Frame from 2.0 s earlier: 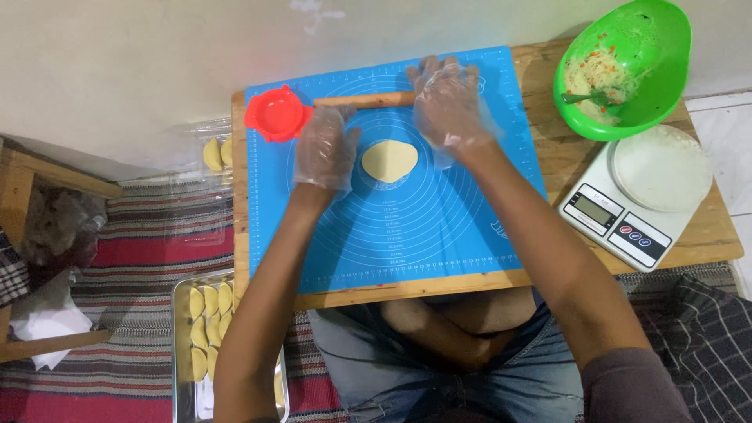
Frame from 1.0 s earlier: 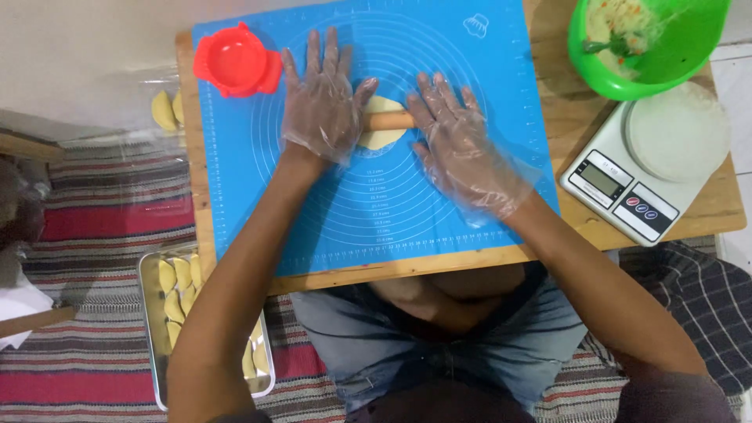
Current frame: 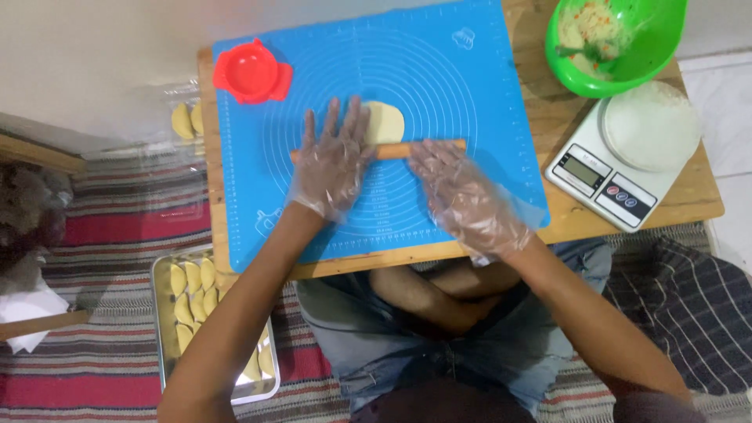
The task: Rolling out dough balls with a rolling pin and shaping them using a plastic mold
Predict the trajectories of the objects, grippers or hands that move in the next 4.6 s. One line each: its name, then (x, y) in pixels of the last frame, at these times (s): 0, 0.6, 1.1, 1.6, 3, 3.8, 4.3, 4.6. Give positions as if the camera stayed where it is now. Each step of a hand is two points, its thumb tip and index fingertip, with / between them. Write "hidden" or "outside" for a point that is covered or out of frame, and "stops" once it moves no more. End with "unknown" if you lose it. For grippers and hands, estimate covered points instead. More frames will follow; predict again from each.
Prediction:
wooden rolling pin: (380, 152) (377, 130) (370, 105) (369, 80) (364, 70) (376, 123) (377, 143) (374, 151)
left hand: (374, 149)/(366, 107) (365, 108)/(348, 79) (364, 64)/(343, 25) (347, 47)/(327, 65) (353, 130)/(350, 119) (371, 70)/(358, 54) (373, 104)/(359, 65) (369, 119)/(358, 79)
right hand: (421, 202)/(406, 160) (387, 106)/(400, 89) (371, 60)/(393, 16) (393, 29)/(404, 35) (396, 96)/(398, 97) (411, 116)/(397, 106) (409, 169)/(394, 135) (411, 187)/(390, 156)

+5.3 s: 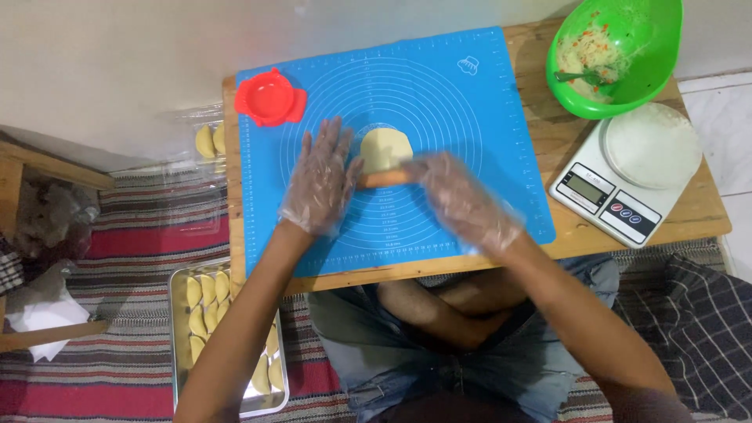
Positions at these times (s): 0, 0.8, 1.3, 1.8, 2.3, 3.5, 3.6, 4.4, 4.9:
wooden rolling pin: (378, 180) (384, 156) (394, 165) (404, 173) (408, 192) (386, 163) (384, 166) (362, 176) (386, 156)
left hand: (364, 156)/(353, 131) (362, 142)/(337, 113) (376, 156)/(350, 122) (398, 173)/(368, 140) (397, 208)/(385, 198) (426, 101)/(408, 54) (422, 104)/(408, 58) (375, 125)/(367, 86) (376, 140)/(355, 120)
right hand: (423, 175)/(405, 162) (363, 100)/(360, 63) (384, 120)/(369, 86) (404, 137)/(389, 107) (429, 199)/(427, 173) (350, 212)/(394, 152) (346, 216)/(389, 156) (359, 225)/(361, 184) (424, 160)/(407, 146)

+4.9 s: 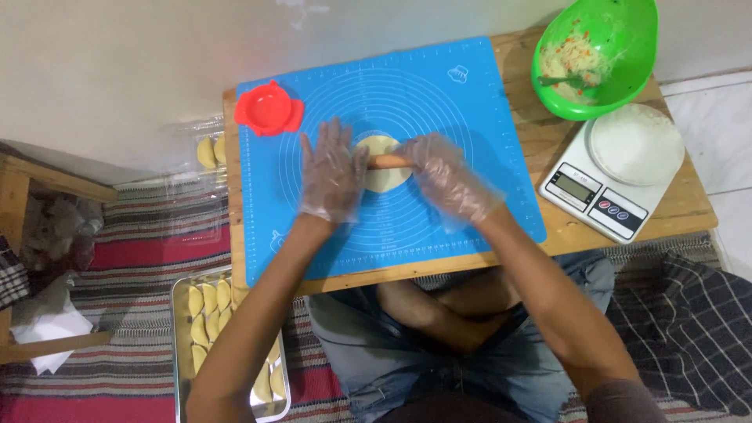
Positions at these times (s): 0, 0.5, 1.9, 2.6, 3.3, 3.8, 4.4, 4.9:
wooden rolling pin: (381, 162) (383, 149) (386, 166) (401, 155) (418, 138) (380, 149) (369, 169) (362, 187)
left hand: (370, 147)/(351, 129) (378, 125)/(356, 93) (403, 116)/(396, 106) (438, 98)/(427, 55) (404, 42)/(414, 29) (391, 68)/(384, 55) (400, 114)/(385, 70) (377, 136)/(371, 94)
right hand: (417, 165)/(400, 152) (385, 119)/(401, 99) (391, 187)/(405, 182) (405, 151)/(443, 140) (443, 128)/(455, 134) (396, 167)/(396, 161) (337, 227)/(371, 164) (324, 248)/(353, 193)

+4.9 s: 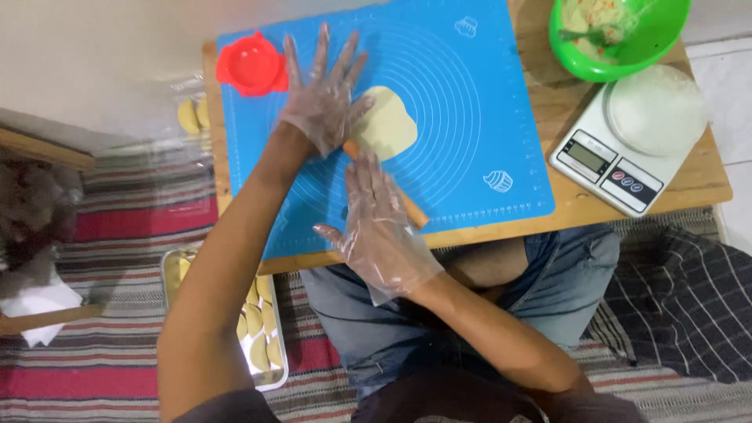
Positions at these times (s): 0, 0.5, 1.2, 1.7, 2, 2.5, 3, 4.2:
wooden rolling pin: (358, 157) (364, 140) (382, 128) (393, 142) (397, 157) (379, 163) (379, 144) (340, 174)
left hand: (374, 100)/(368, 51) (349, 101)/(331, 69) (371, 96)/(345, 60) (381, 134)/(351, 95) (390, 161)/(364, 126) (364, 151)/(356, 137) (413, 66)/(377, 19) (329, 107)/(323, 93)
right hand: (318, 225)/(349, 164) (392, 141)/(389, 137) (382, 95)/(378, 62) (406, 133)/(396, 91) (410, 164)/(404, 118) (412, 173)/(417, 173) (365, 175)/(391, 133) (383, 188)/(373, 171)

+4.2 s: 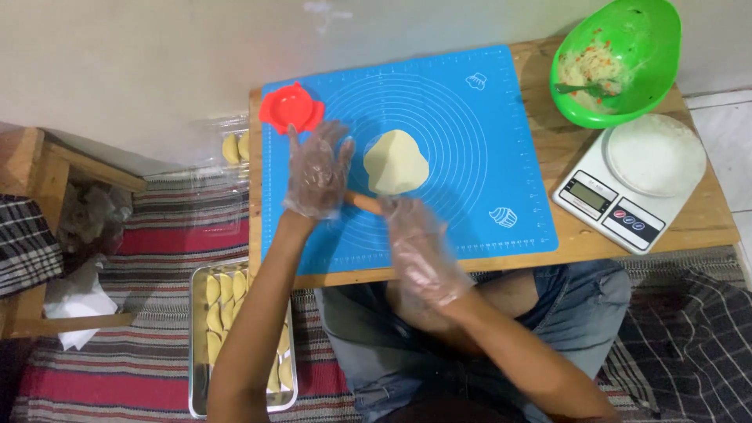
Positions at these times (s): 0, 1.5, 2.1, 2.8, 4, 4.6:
wooden rolling pin: (361, 201) (378, 123) (377, 147) (384, 147) (378, 126) (400, 154)
left hand: (355, 142)/(350, 130) (349, 74)/(338, 78) (362, 164)/(356, 163) (379, 122)/(342, 97) (363, 132)/(358, 131) (412, 103)/(403, 75)
right hand: (398, 214)/(390, 199) (376, 59)/(397, 78) (397, 147)/(389, 135) (356, 97)/(370, 96) (400, 117)/(415, 130) (408, 146)/(428, 132)

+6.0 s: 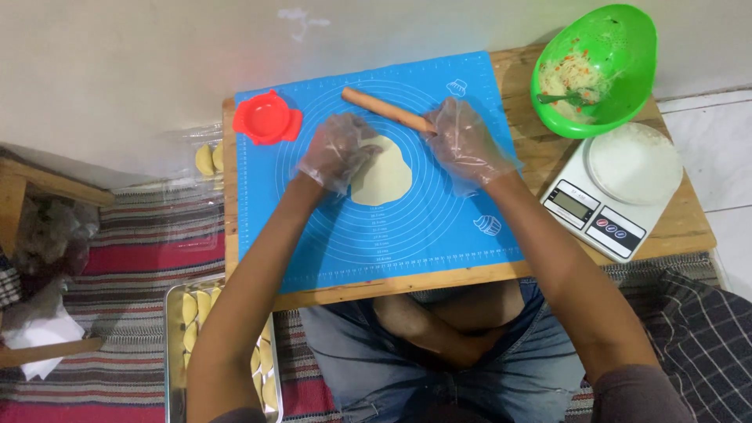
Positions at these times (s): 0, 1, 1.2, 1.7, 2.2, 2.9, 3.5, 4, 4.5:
wooden rolling pin: (409, 119) (413, 124) (413, 124) (413, 124) (412, 120) (382, 160) (384, 166) (389, 176) (382, 206)
left hand: (385, 148)/(375, 129) (356, 140)/(349, 134) (351, 149)/(347, 141) (353, 153)/(353, 144) (341, 145)/(340, 145) (368, 103)/(358, 92) (376, 138)/(354, 105) (380, 160)/(363, 124) (363, 185)/(356, 159)
right hand: (425, 136)/(427, 125) (377, 166)/(384, 163) (381, 162)/(385, 157) (390, 132)/(390, 138) (408, 129)/(416, 118) (407, 162)/(398, 145) (421, 185)/(406, 154) (427, 202)/(410, 178) (420, 209)/(401, 200)

